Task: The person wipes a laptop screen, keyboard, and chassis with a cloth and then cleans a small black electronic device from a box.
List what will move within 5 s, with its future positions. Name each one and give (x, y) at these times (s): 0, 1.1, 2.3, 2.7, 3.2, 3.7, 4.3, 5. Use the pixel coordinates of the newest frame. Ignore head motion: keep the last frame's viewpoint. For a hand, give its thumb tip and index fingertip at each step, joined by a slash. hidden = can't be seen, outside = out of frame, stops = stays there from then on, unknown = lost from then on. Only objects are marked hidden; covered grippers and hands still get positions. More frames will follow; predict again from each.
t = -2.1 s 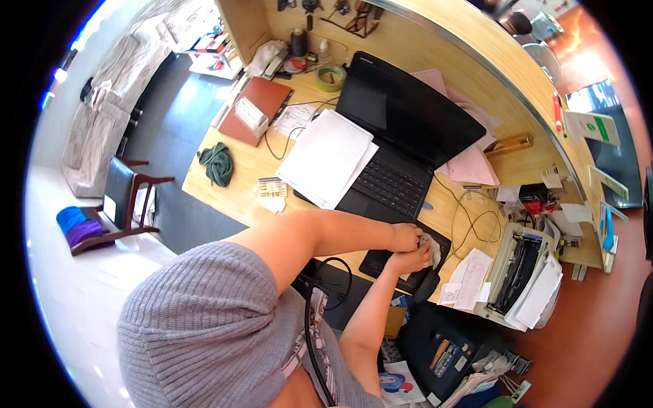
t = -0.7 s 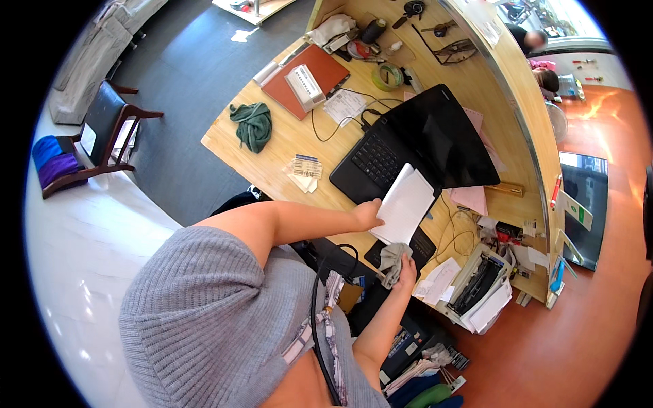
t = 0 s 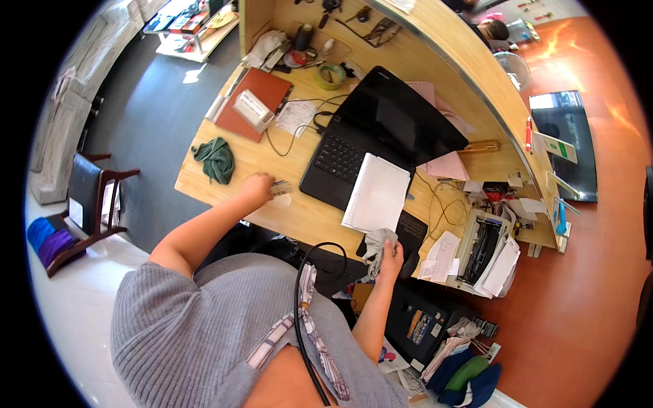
grey cleaning cloth: (377, 248) (360, 187) (377, 237) (382, 241) (382, 236) (382, 237) (385, 239) (382, 255)
small card with blue print: (280, 188) (373, 141) (399, 156) (399, 164) stops
cream paper note: (282, 199) (371, 156) hidden hidden hidden (384, 138) (393, 150) (329, 218)
left hand: (270, 197)/(271, 183) (364, 149)/(361, 152) (387, 148)/(394, 144) (381, 155)/(381, 147) (376, 156)/(371, 148) (363, 136)/(362, 137) (370, 146)/(368, 148) (315, 205)/(314, 205)
right hand: (386, 241)/(390, 237) (377, 163)/(367, 164) (394, 225)/(388, 222) (396, 229)/(390, 226) (398, 224)/(391, 220) (398, 226)/(392, 222) (401, 228)/(395, 224) (402, 244)/(397, 240)

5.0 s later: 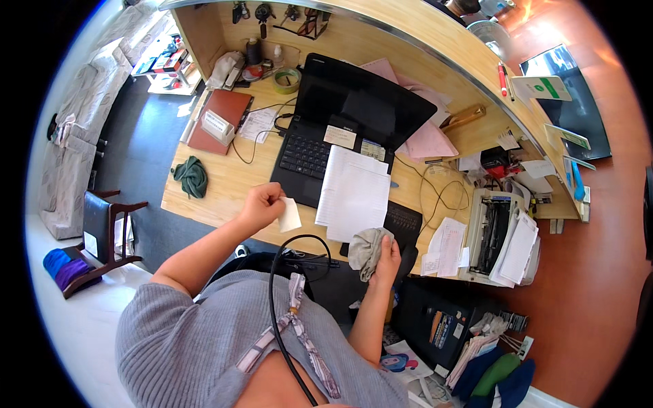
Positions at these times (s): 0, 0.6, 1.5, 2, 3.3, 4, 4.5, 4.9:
grey cleaning cloth: (366, 251) (287, 249) (304, 245) (247, 213) (314, 221) (237, 193) (298, 227) (334, 276)
cream paper note: (290, 214) (209, 203) (191, 229) (219, 202) (188, 212) hidden hidden hidden
left hand: (279, 204)/(277, 203) (194, 208)/(192, 193) (194, 220)/(193, 224) (210, 190)/(208, 187) (187, 199)/(189, 200) (170, 198)/(168, 205) (176, 203)/(173, 209) (230, 199)/(231, 203)
right hand: (387, 236)/(382, 233) (303, 230)/(301, 226) (322, 226)/(317, 222) (239, 209)/(239, 184) (306, 219)/(314, 207) (233, 223)/(230, 213) (280, 243)/(279, 233) (326, 276)/(337, 269)

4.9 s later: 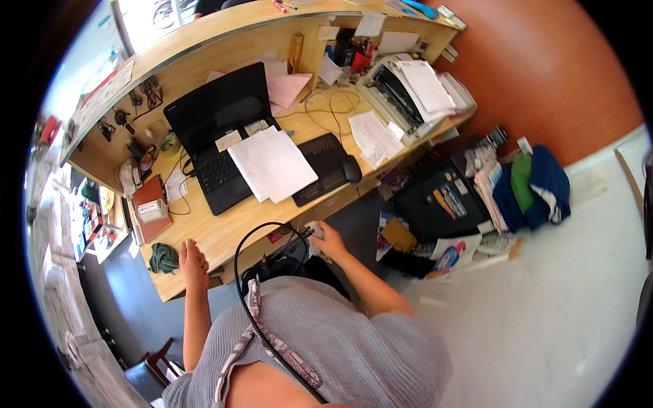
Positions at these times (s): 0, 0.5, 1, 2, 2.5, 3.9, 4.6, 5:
grey cleaning cloth: (315, 232) (376, 200) (403, 157) (352, 75) (378, 93) (403, 133) (428, 123) (428, 134)
black Flyco shaver box: (347, 49) (347, 49) (347, 49) (360, 49) (371, 65) (391, 134) (419, 141) (417, 134)
left hand: (191, 241)/(194, 244) (272, 184)/(273, 182) (291, 158)/(290, 154) (295, 188)/(298, 187) (321, 138)/(311, 126) (390, 157)/(366, 113) (412, 157)/(407, 125) (410, 157)/(409, 125)
right hand: (309, 237)/(313, 225) (378, 187)/(378, 187) (411, 146)/(410, 140) (350, 53)/(367, 57) (377, 74)/(392, 70) (408, 134)/(402, 123) (431, 131)/(427, 118) (428, 145)/(427, 132)

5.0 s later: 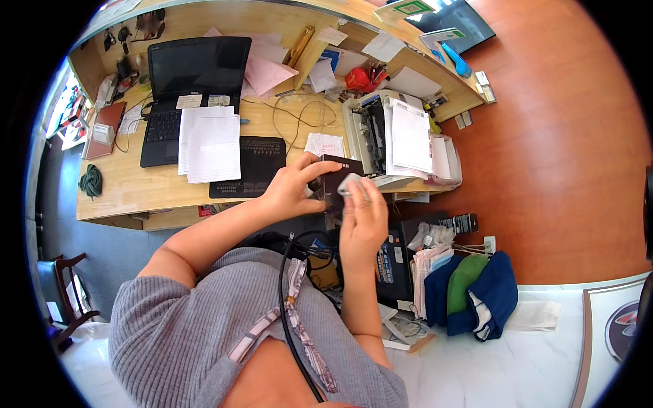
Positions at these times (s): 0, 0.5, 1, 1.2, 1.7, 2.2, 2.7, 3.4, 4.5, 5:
grey cleaning cloth: (349, 186) (339, 192) (334, 184) (384, 183) (374, 201) (372, 189) (354, 161) (333, 204) (349, 166) (319, 216)
black Flyco shaver box: (340, 181) (336, 176) (328, 167) (319, 165) (320, 159) (303, 158) (314, 161) (307, 150) (322, 142) (345, 154)
left hand: (322, 202)/(336, 165) (325, 193)/(334, 158) (317, 186)/(327, 150) (310, 184)/(319, 146) (314, 189)/(302, 137) (309, 172)/(302, 117) (328, 163)/(316, 115) (324, 149)/(308, 95) (312, 131)/(318, 107) (323, 135)/(335, 122)
right hand: (345, 199)/(348, 183) (334, 206)/(327, 191) (332, 202)/(325, 189) (379, 194)/(379, 181) (376, 191)/(391, 177) (387, 176)/(387, 173) (343, 171)/(364, 155) (339, 186)/(354, 167) (336, 172)/(351, 155) (368, 192)/(369, 172)

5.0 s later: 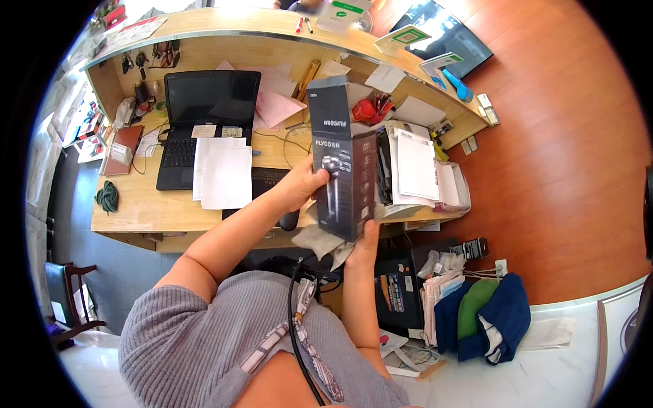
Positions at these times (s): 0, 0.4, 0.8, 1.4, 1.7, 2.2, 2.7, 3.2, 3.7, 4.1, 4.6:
grey cleaning cloth: (324, 243) (386, 170) (343, 228) (331, 223) (329, 235) (368, 194) (375, 227) (360, 242) (369, 267) (371, 259) (356, 237)
black Flyco shaver box: (343, 182) (347, 188) (340, 165) (360, 163) (347, 176) (343, 190) (345, 175) (349, 208) (358, 236) (348, 239) (331, 229)
left hand: (325, 166)/(339, 153) (341, 177)/(346, 162) (340, 167)/(326, 141) (353, 186)/(333, 145) (341, 191)/(348, 147) (335, 196)/(343, 169) (340, 210)/(330, 152) (335, 216)/(335, 178) (273, 186)/(276, 192) (314, 219)/(317, 208) (306, 249)/(336, 212)
right hand: (371, 219)/(373, 200) (372, 180)/(389, 164) (387, 219)/(371, 202) (380, 198)/(359, 184) (359, 195)/(345, 189) (363, 203)/(376, 182) (388, 227)/(400, 214) (395, 218)/(398, 207) (401, 244)/(404, 238) (388, 234)/(395, 222) (356, 213)/(355, 199)

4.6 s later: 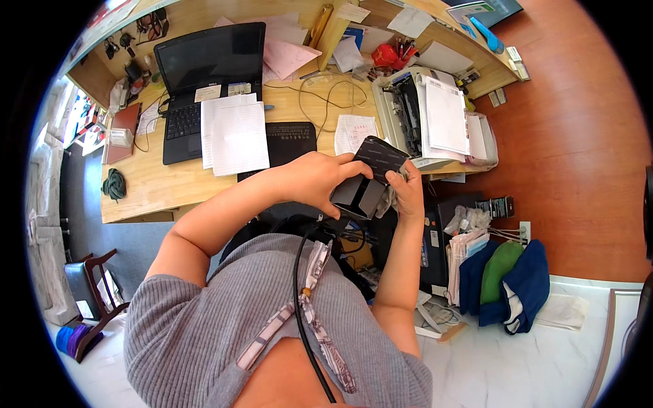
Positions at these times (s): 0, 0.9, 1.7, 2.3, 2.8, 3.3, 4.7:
grey cleaning cloth: (388, 200) (388, 190) (367, 135) (357, 160) (415, 151) (400, 150) (367, 136)
black Flyco shaver box: (360, 192) (366, 183) (355, 146) (349, 144) (350, 150) (337, 141) (360, 130)
left hand: (333, 216)/(366, 173) (350, 213)/(364, 158) (353, 170)/(346, 123) (352, 172)/(345, 123) (349, 177)/(339, 124) (340, 168)/(326, 121) (341, 158)/(346, 123)
right hand: (388, 173)/(385, 156) (393, 165)/(389, 141) (374, 149)/(379, 124) (369, 173)/(359, 155) (404, 143)/(422, 125) (411, 145)/(425, 127) (350, 138)/(381, 111)

